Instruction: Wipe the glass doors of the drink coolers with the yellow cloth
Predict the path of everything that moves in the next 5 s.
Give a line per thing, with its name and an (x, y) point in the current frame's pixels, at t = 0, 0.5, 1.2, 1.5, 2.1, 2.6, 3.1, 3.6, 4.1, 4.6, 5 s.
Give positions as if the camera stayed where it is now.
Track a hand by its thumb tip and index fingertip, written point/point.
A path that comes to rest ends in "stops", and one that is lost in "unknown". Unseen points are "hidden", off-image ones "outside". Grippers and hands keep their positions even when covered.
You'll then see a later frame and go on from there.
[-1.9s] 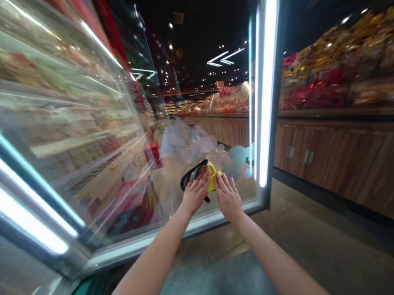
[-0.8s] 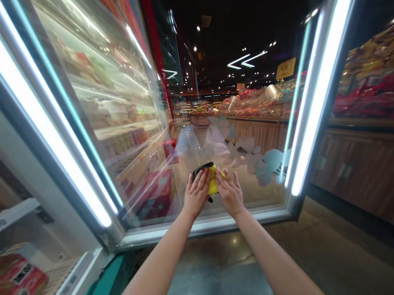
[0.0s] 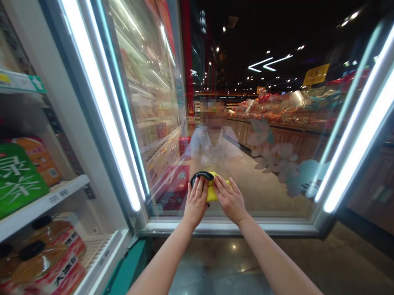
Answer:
yellow cloth with dark edge: (209, 187) (202, 182) (191, 197) (175, 187) (156, 194) (151, 182) (144, 172) (161, 165) (188, 164) (217, 160) (253, 164)
left hand: (204, 199)/(207, 180) (194, 192)/(202, 178) (186, 206)/(191, 192) (169, 199)/(174, 183) (151, 206)/(152, 190) (145, 197)/(143, 182) (139, 186)/(137, 169) (157, 175)/(159, 158) (179, 174)/(186, 158) (206, 172)/(217, 157) (241, 173)/(256, 161)
right hand: (218, 194)/(210, 185) (213, 187)/(201, 174) (202, 203)/(189, 195) (185, 194)/(175, 183) (160, 201)/(152, 192) (153, 192)/(144, 181) (150, 182)/(140, 169) (170, 173)/(163, 160) (197, 172)/(189, 158) (227, 170)/(218, 155) (265, 175)/(256, 159)

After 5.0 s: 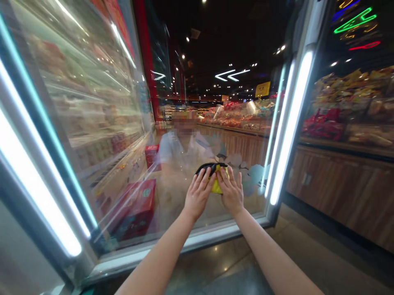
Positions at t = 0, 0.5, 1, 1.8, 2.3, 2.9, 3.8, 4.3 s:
yellow cloth with dark edge: (214, 177) (226, 177) (244, 174) (259, 167) (256, 159) (252, 153) (212, 164) (190, 170)
left hand: (203, 188)/(215, 175) (215, 189)/(228, 176) (234, 185)/(247, 174) (253, 175)/(263, 165) (252, 168)/(262, 156) (245, 163)/(256, 150) (205, 177)/(214, 161) (182, 185)/(191, 167)
right hand: (224, 186)/(215, 172) (233, 185)/(227, 173) (251, 181)/(244, 170) (261, 176)/(259, 162) (261, 167)/(256, 154) (258, 160)/(252, 148) (221, 172)/(211, 160) (201, 178)/(190, 166)

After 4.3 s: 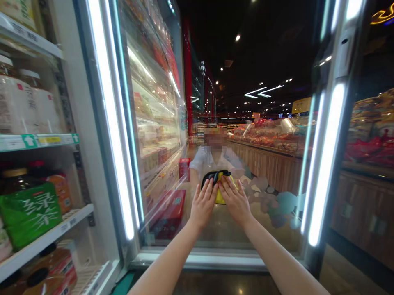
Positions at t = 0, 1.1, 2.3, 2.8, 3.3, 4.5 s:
yellow cloth with dark edge: (217, 185) (179, 189) (140, 174) (134, 160) (137, 164) (142, 153)
left hand: (210, 198)/(218, 183) (172, 202)/(178, 187) (138, 196)/(127, 180) (137, 177)/(126, 160) unknown
right hand: (226, 194)/(217, 182) (186, 196)/(177, 185) (134, 187)/(129, 179) (133, 164)/(125, 157) (137, 169)/(128, 162) (143, 160)/(137, 151)

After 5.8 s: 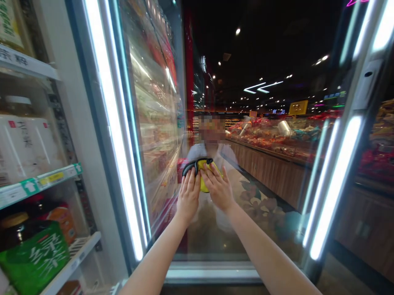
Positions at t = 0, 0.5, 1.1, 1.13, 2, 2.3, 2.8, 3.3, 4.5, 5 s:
yellow cloth with dark edge: (201, 174) (224, 186) (253, 187) (252, 185) (287, 171) (291, 181) (305, 185) (301, 176) (281, 163) (256, 168)
left hand: (193, 190)/(200, 175) (216, 200)/(226, 186) (242, 199)/(255, 187) (242, 198)/(255, 185) (276, 185)/(291, 173) (281, 191)/(296, 182) (295, 194)/(305, 187) (295, 184)/(304, 175) (269, 174)/(281, 161) (246, 178)/(258, 164)
right hand: (209, 183)/(201, 172) (233, 195)/(225, 182) (262, 198)/(254, 182) (262, 195)/(254, 180) (292, 186)/(288, 169) (295, 194)/(295, 176) (314, 201)/(313, 180) (305, 192)/(306, 169) (287, 174)/(296, 153) (265, 177)/(261, 158)

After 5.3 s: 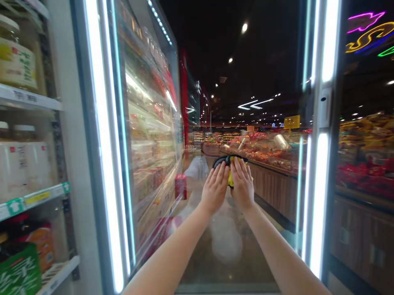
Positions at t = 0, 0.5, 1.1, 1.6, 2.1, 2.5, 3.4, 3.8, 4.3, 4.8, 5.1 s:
yellow cloth with dark edge: (230, 170) (214, 171) (189, 171) (175, 173) (158, 177) (140, 186) (141, 156) (156, 164) (182, 161) (216, 167) (243, 160)
left hand: (223, 186)/(229, 169) (205, 184)/(212, 169) (180, 188)/(185, 171) (166, 190)/(170, 173) (152, 195)/(152, 177) (134, 207)/(132, 187) (141, 175)/(135, 154) (157, 181)/(149, 163) (178, 179)/(178, 160) (207, 182)/(215, 166) (232, 172)/(242, 157)
right hand: (236, 181)/(232, 162) (221, 181)/(213, 166) (196, 181)/(186, 168) (179, 182)/(170, 171) (160, 184)/(152, 175) (136, 193)/(129, 186) (141, 161)/(133, 153) (157, 170)/(150, 162) (184, 169)/(178, 159) (221, 175)/(214, 164) (248, 169)/(243, 155)

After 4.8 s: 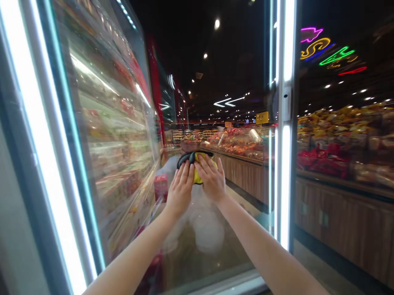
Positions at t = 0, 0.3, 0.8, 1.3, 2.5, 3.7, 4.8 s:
yellow cloth with dark edge: (195, 166) (222, 156) (245, 152) (258, 153) (261, 139) (218, 134) (163, 144)
left hand: (187, 183)/(194, 165) (212, 170)/(220, 154) (237, 164)/(245, 151) (251, 163)/(258, 152) (256, 149)/(263, 138) (210, 147)/(217, 135) (156, 160)/(161, 143)
right hand: (201, 173)/(193, 163) (227, 165)/(221, 152) (249, 164)/(244, 150) (260, 166)/(256, 150) (266, 148)/(259, 134) (225, 143)/(217, 130) (169, 149)/(160, 137)

